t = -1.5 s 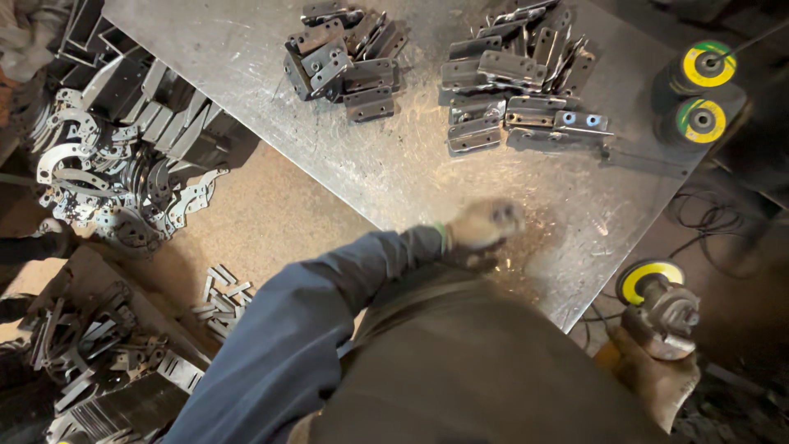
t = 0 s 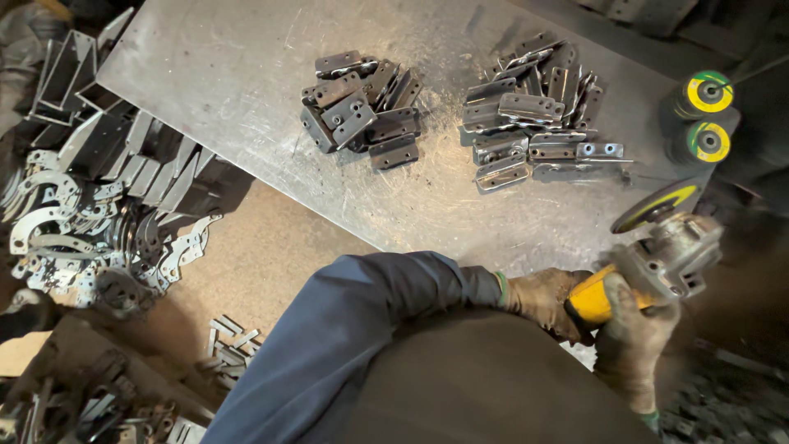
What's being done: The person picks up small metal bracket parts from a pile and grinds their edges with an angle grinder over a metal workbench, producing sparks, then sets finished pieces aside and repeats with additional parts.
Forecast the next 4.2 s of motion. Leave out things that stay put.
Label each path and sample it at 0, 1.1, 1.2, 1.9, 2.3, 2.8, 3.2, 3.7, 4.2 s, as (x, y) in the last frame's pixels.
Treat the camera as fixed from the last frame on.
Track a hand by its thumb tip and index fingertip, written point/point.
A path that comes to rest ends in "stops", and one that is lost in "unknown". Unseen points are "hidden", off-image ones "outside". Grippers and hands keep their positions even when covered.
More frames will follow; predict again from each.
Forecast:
yellow angle grinder: (653, 259) (568, 285) (582, 293) (605, 331) (610, 351) (625, 354) (612, 346) (591, 338) (508, 305)
metal angle bracket with two nuts: hidden hidden hidden (462, 245) (482, 254) (484, 274) (455, 288) (460, 291) (463, 289)
left hand: (584, 343)/(595, 308) (435, 235)/(441, 213) (395, 179)/(384, 155) (468, 234)/(473, 235) (472, 275)/(469, 239) (482, 291)/(475, 271) (458, 295)/(458, 289) (462, 293)/(451, 279) (459, 302)/(451, 295)
right hand: (614, 278)/(631, 255) (537, 297)/(559, 277) (543, 297)/(564, 279) (570, 350)/(597, 327) (574, 359)/(603, 341) (589, 369)/(608, 351) (585, 364)/(605, 342) (564, 366)/(579, 347) (496, 338)/(529, 302)

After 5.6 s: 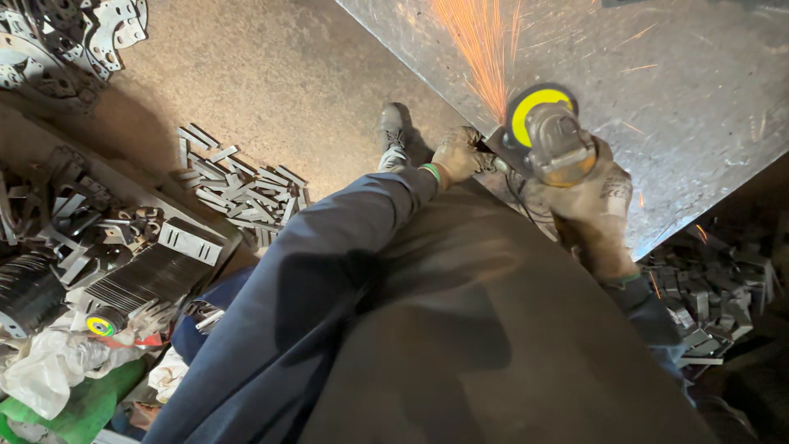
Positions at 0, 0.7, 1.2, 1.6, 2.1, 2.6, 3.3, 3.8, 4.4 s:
yellow angle grinder: (555, 142) (556, 147) (603, 165) (633, 197) (652, 216) (663, 222) (659, 228) (624, 216) (579, 187)
metal angle bracket with two nuts: (505, 147) (503, 145) (510, 148) (499, 149) (519, 121) (537, 150) (499, 153) (510, 155) (517, 156)
left hand: (502, 160)/(492, 149) (511, 163)/(493, 150) (497, 165)/(493, 156) (492, 148)/(494, 142) (517, 131)/(513, 115) (519, 178)/(541, 134) (475, 147)/(486, 130) (496, 157)/(494, 149) (508, 162)/(500, 160)
right hand: (531, 185)/(584, 136) (536, 192)/(587, 143) (567, 198)/(618, 160) (589, 226)/(635, 205) (607, 247)/(641, 225) (612, 247)/(646, 227) (612, 254)/(646, 234) (580, 243)/(622, 224) (540, 222)/(598, 200)

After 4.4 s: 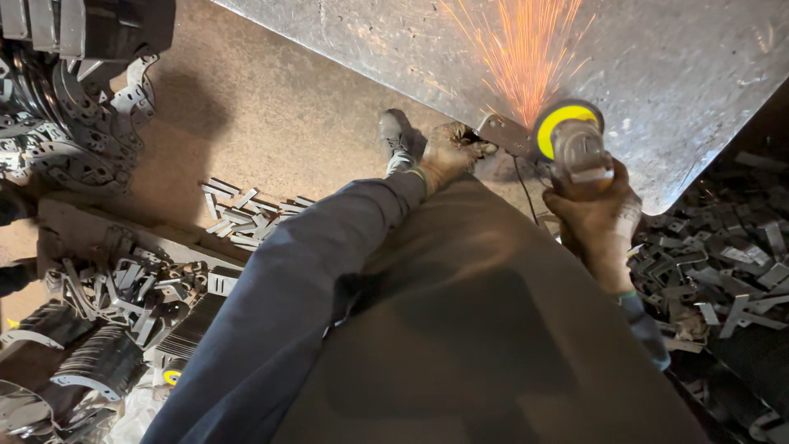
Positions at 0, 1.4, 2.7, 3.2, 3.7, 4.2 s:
yellow angle grinder: (578, 150) (596, 150) (512, 125) (538, 111) (576, 135) (576, 162)
metal angle bracket with two nuts: (508, 136) (512, 137) (486, 143) (499, 135) (509, 132) (508, 133)
left hand: (500, 143)/(491, 144) (503, 141)/(494, 140) (484, 138)/(485, 129) (496, 139)/(487, 129) (495, 141)/(486, 132) (496, 140)/(485, 136)
right hand: (546, 196)/(603, 158) (555, 189)/(620, 155) (506, 173)/(537, 116) (527, 162)/(567, 95) (557, 184)/(599, 129) (556, 209)/(600, 165)

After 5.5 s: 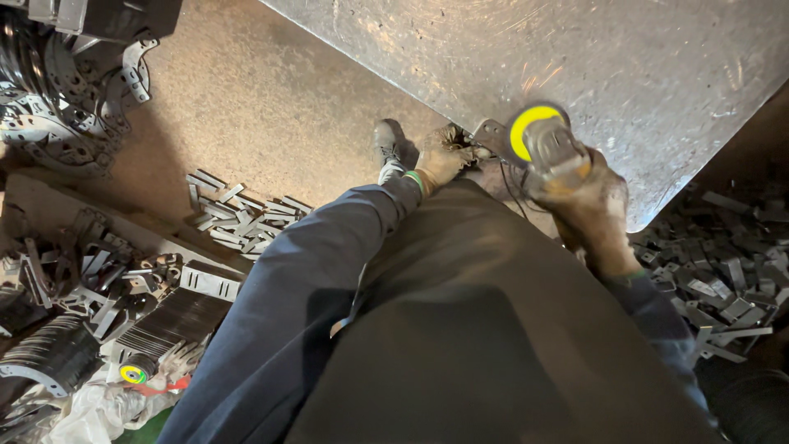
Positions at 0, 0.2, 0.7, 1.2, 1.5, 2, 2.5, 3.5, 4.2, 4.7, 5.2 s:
yellow angle grinder: (550, 146) (579, 175) (635, 202) (669, 222) (655, 218) (633, 206) (579, 168) (565, 151) (544, 119) (563, 121) (630, 158)
metal angle bracket with two nuts: (496, 139) (504, 144) (504, 113) (541, 92) (537, 106) (488, 141) (503, 144) (503, 142) (504, 141) (505, 143) (510, 139)
left hand: (481, 148)/(481, 141) (485, 151)/(480, 145) (502, 132)/(501, 105) (508, 107)/(529, 73) (517, 110)/(516, 97) (471, 152)/(474, 145) (485, 146)/(481, 144) (480, 146)/(481, 142) (486, 146)/(481, 137) (486, 147)/(482, 145) (498, 136)/(504, 124)
right hand: (531, 193)/(575, 147) (557, 217)/(599, 183) (594, 233)/(629, 210) (622, 249)/(650, 228) (611, 243)/(648, 221) (592, 239)/(622, 217) (550, 211)/(595, 182) (542, 195)/(593, 154) (527, 165)/(572, 114) (542, 167)/(586, 120) (593, 203)/(619, 171)

